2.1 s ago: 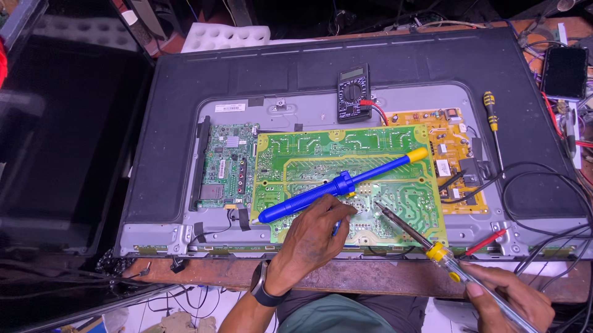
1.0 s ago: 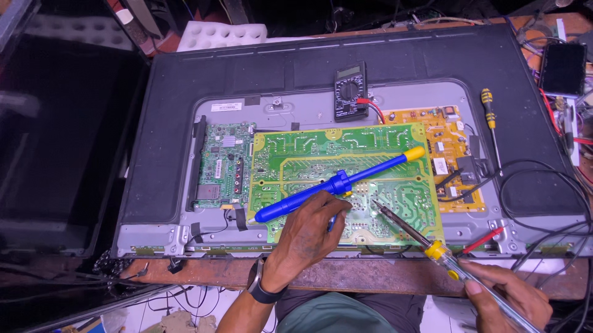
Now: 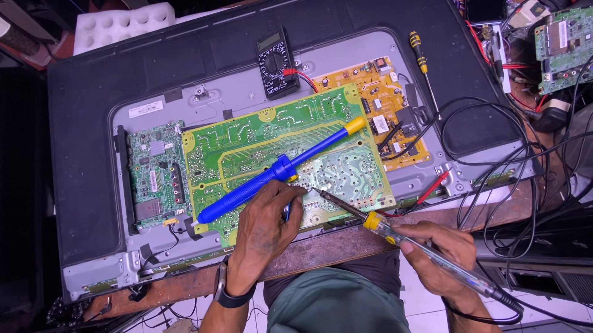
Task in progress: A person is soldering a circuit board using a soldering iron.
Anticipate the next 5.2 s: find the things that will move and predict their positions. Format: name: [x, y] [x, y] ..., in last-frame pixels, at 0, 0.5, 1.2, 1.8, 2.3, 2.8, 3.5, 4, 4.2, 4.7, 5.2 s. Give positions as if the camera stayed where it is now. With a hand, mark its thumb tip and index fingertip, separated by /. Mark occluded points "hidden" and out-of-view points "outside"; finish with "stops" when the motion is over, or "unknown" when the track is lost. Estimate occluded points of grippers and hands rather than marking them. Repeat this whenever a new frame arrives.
small blue spool of solder wire: [286, 211] [289, 211] [292, 210] [291, 208] [281, 211] [284, 211] [290, 209] [294, 208] [295, 206] [282, 210] [257, 221]
left hand: [296, 199]/[305, 192] [299, 199]/[306, 190] [299, 198]/[308, 190] [298, 195]/[304, 186] [287, 197]/[292, 188] [292, 198]/[297, 188] [296, 196]/[302, 186] [300, 196]/[305, 186] [300, 194]/[306, 184] [287, 195]/[293, 184] [292, 193]/[276, 163]
right hand: [403, 241]/[397, 230] [404, 241]/[398, 230] [404, 241]/[398, 230] [400, 250]/[392, 237] stops

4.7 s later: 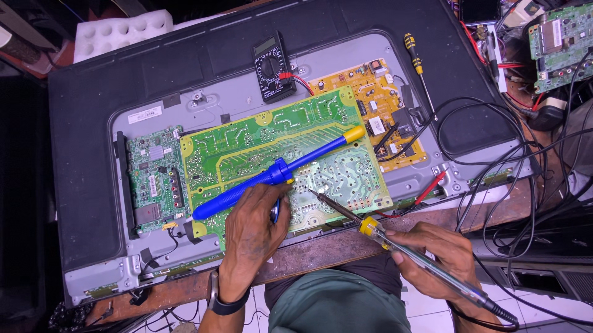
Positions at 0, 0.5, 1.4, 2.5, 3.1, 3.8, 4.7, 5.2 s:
soldering iron with yellow collar and clear handle: [386, 240] [387, 242] [402, 242] [366, 165] [350, 168] [324, 196] [376, 247] [383, 247]
blue and yellow desoldering pump: [279, 172] [280, 174] [278, 172] [324, 257] [328, 254] [356, 249] [190, 146] [227, 127]
small blue spool of solder wire: [276, 212] [251, 223] stops
left hand: [283, 198]/[289, 186] [288, 195]/[271, 165] [274, 188]/[266, 166] [341, 291]/[319, 225] [348, 284]/[327, 221] [380, 280]/[345, 234] [172, 175]/[196, 114] [218, 143]/[232, 100]
right hand: [396, 253]/[390, 235] [396, 255]/[391, 239] [414, 255]/[408, 236] [407, 195]/[370, 171] [380, 186]/[349, 169] [339, 219]/[316, 200] [379, 257]/[378, 239] [384, 254]/[382, 237]

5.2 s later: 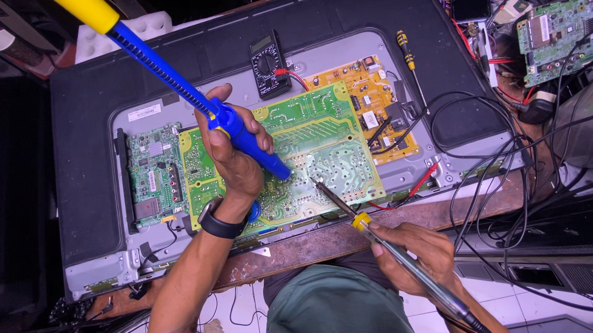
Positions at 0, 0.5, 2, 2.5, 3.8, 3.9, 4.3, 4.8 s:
soldering iron with yellow collar and clear handle: [376, 237] [369, 240] [388, 205] [371, 184] [374, 120] [362, 141] [345, 159] [342, 164]
blue and yellow desoldering pump: [223, 120] [232, 127] [253, 106] [213, 98] [151, 84] [151, 85] [178, 96] [188, 103]
large green circuit board with yellow edges: [280, 160] [280, 160] [284, 164] [258, 153] [231, 143] stops
left hand: [214, 133]/[228, 95] [224, 144]/[236, 99] [282, 122]/[246, 106] [248, 110]/[206, 96] [166, 65]/[161, 57] [163, 65]/[158, 54] [180, 98]/[169, 67] [192, 113]/[181, 68]
right hand: [378, 244]/[375, 227] [370, 246]/[367, 230] [386, 210]/[378, 196] [366, 187]/[359, 176] [371, 121]/[368, 107] [356, 141]/[353, 129] [343, 158]/[338, 150] [338, 164]/[335, 159]

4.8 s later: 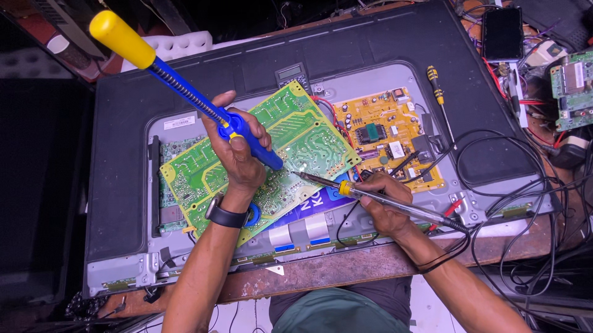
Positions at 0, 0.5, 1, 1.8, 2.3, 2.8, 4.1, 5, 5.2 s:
soldering iron with yellow collar and clear handle: [366, 194] [366, 192] [367, 194] [366, 194] [366, 195] [378, 189] [309, 155] [384, 173] [362, 220]
blue and yellow desoldering pump: [232, 128] [229, 130] [225, 128] [235, 126] [253, 136] [231, 151] [353, 261] [265, 250] [192, 162]
left hand: [236, 138]/[228, 95] [232, 143]/[228, 96] [221, 141]/[220, 95] [231, 138]/[234, 93] [258, 152]/[258, 106] [232, 171]/[231, 124] [374, 274]/[372, 252] [261, 285]/[294, 226] [173, 171]/[195, 131]
right hand: [362, 194]/[359, 187] [364, 195]/[361, 188] [364, 195]/[361, 188] [364, 194]/[361, 190] [364, 195]/[359, 190] [379, 191]/[373, 182] [312, 178]/[294, 164] [378, 178]/[370, 162] [354, 222]/[344, 211]

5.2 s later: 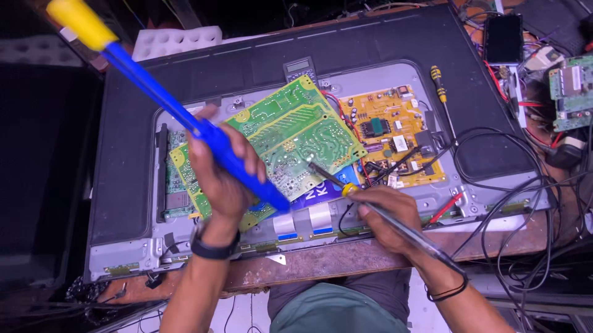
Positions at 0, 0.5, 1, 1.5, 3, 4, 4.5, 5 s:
soldering iron with yellow collar and clear handle: [367, 204] [357, 205] [357, 206] [353, 212] [400, 211] [357, 190] [341, 208] [367, 157]
blue and yellow desoldering pump: [209, 137] [234, 96] [241, 102] [240, 103] [277, 136] [357, 268] [372, 256] [340, 276]
left hand: [192, 143]/[212, 108] [234, 92]/[229, 69] [244, 100]/[239, 75] [244, 105]/[237, 77] [301, 156]/[285, 116] [373, 276]/[367, 251] [391, 257]/[372, 239] [362, 292]/[351, 265]
right hand: [359, 206]/[349, 195] [350, 205]/[338, 196] [351, 206]/[339, 198] [345, 214]/[333, 203] [393, 213]/[381, 202] [358, 207]/[323, 192] [335, 224]/[319, 224] [355, 170]/[347, 159]

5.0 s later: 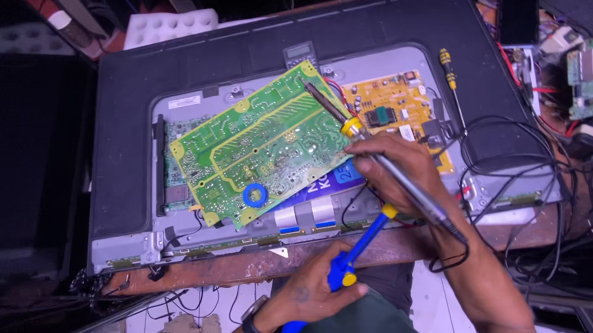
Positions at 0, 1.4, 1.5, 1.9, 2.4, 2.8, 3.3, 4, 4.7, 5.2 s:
soldering iron with yellow collar and clear handle: [372, 150] [352, 192] [357, 201] [358, 209] [350, 213] [345, 216] [355, 208] [357, 209] stops
blue and yellow desoldering pump: [343, 271] [195, 180] [188, 148] [219, 105] [223, 103] [206, 104] [228, 137] [254, 145] [283, 138] [285, 138]
small blue spool of solder wire: [255, 194] [255, 194] [255, 194] [255, 194] [255, 194] [255, 194] [255, 194] [268, 191] [272, 186] [272, 186]
left hand: [365, 288]/[354, 260] [206, 180]/[193, 147] [195, 148]/[182, 113] [227, 97]/[213, 75] [230, 96]/[216, 72] [212, 97]/[200, 76] [246, 160]/[237, 137] [269, 168]/[265, 147] [290, 162]/[285, 137] [292, 160]/[287, 135]
right hand: [359, 164]/[351, 152] [340, 193]/[326, 189] [346, 205]/[333, 202] [348, 211]/[337, 211] [338, 217]/[329, 217] [336, 220]/[332, 221] [345, 211]/[334, 212] [346, 210]/[335, 213] [350, 206]/[338, 207] [350, 205]/[338, 206]

